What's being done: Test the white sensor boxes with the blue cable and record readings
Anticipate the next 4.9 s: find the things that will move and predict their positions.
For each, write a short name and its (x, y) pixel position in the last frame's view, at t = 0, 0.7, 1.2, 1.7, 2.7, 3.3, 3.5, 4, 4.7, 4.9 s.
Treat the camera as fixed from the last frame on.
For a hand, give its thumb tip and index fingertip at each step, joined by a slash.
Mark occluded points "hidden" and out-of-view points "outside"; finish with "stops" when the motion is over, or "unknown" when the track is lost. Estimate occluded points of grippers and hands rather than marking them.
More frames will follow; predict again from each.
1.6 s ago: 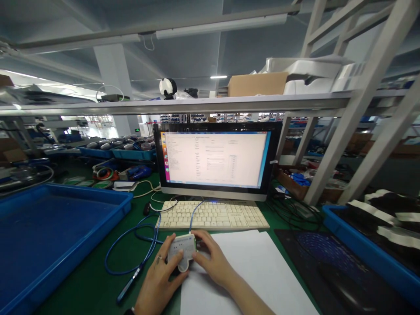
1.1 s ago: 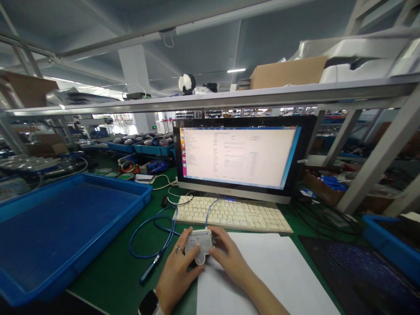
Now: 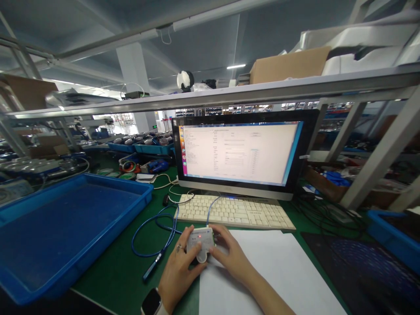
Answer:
blue cable with probe: (153, 267) (153, 267) (153, 267) (153, 267) (153, 267) (153, 267) (154, 263) (157, 255) (179, 231) (187, 234)
left hand: (199, 259)/(201, 247) (201, 260)/(201, 248) (202, 260)/(201, 247) (202, 261)/(201, 248) (202, 261)/(201, 248) (203, 262)/(202, 242) (189, 256)/(179, 230) (156, 264)/(161, 257) (184, 239)/(177, 225) (189, 245)/(184, 231)

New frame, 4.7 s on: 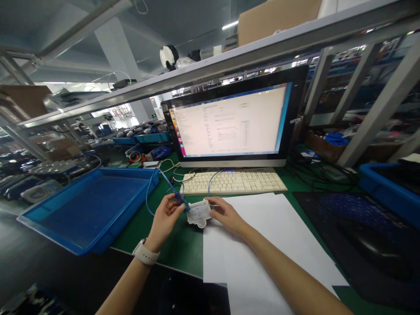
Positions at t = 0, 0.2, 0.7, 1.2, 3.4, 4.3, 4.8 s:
blue cable with probe: (181, 200) (188, 203) (189, 203) (188, 211) (189, 212) (190, 213) (166, 213)
black computer mouse: (371, 248) (371, 248) (371, 248) (375, 231) hidden hidden (366, 236)
left hand: (185, 205)/(179, 197) (190, 210)/(185, 201) (190, 211)/(187, 202) (192, 218)/(191, 208) (189, 216)/(191, 209) (189, 217)/(191, 209) (171, 217)/(168, 209)
right hand: (210, 212)/(204, 200) (210, 212)/(204, 200) (209, 210)/(205, 198) (351, 228)/(351, 209) unknown

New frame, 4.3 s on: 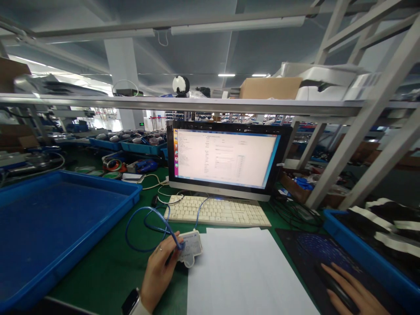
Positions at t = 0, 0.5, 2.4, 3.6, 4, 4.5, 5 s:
blue cable with probe: (179, 246) (150, 243) (138, 263) stops
white paper sheets: (244, 273) (244, 273) (244, 293) (248, 298) stops
black computer mouse: hidden (341, 283) (343, 293) stops
left hand: (177, 251)/(182, 241) (155, 250)/(153, 239) unknown

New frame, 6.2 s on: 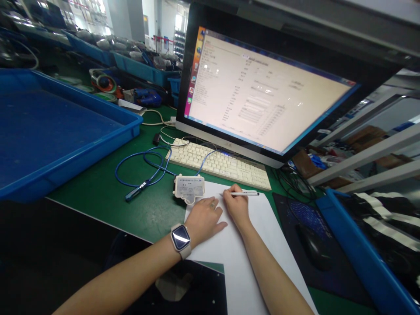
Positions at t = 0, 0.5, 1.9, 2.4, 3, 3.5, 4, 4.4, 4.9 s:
white pen: (240, 193) (247, 194) (260, 193) (259, 192) (259, 192) (246, 193) stops
right hand: (226, 191)/(229, 197) (229, 190)/(233, 196) (244, 184)/(246, 191) (243, 184)/(245, 191) (241, 184)/(243, 192) (230, 189)/(232, 194) stops

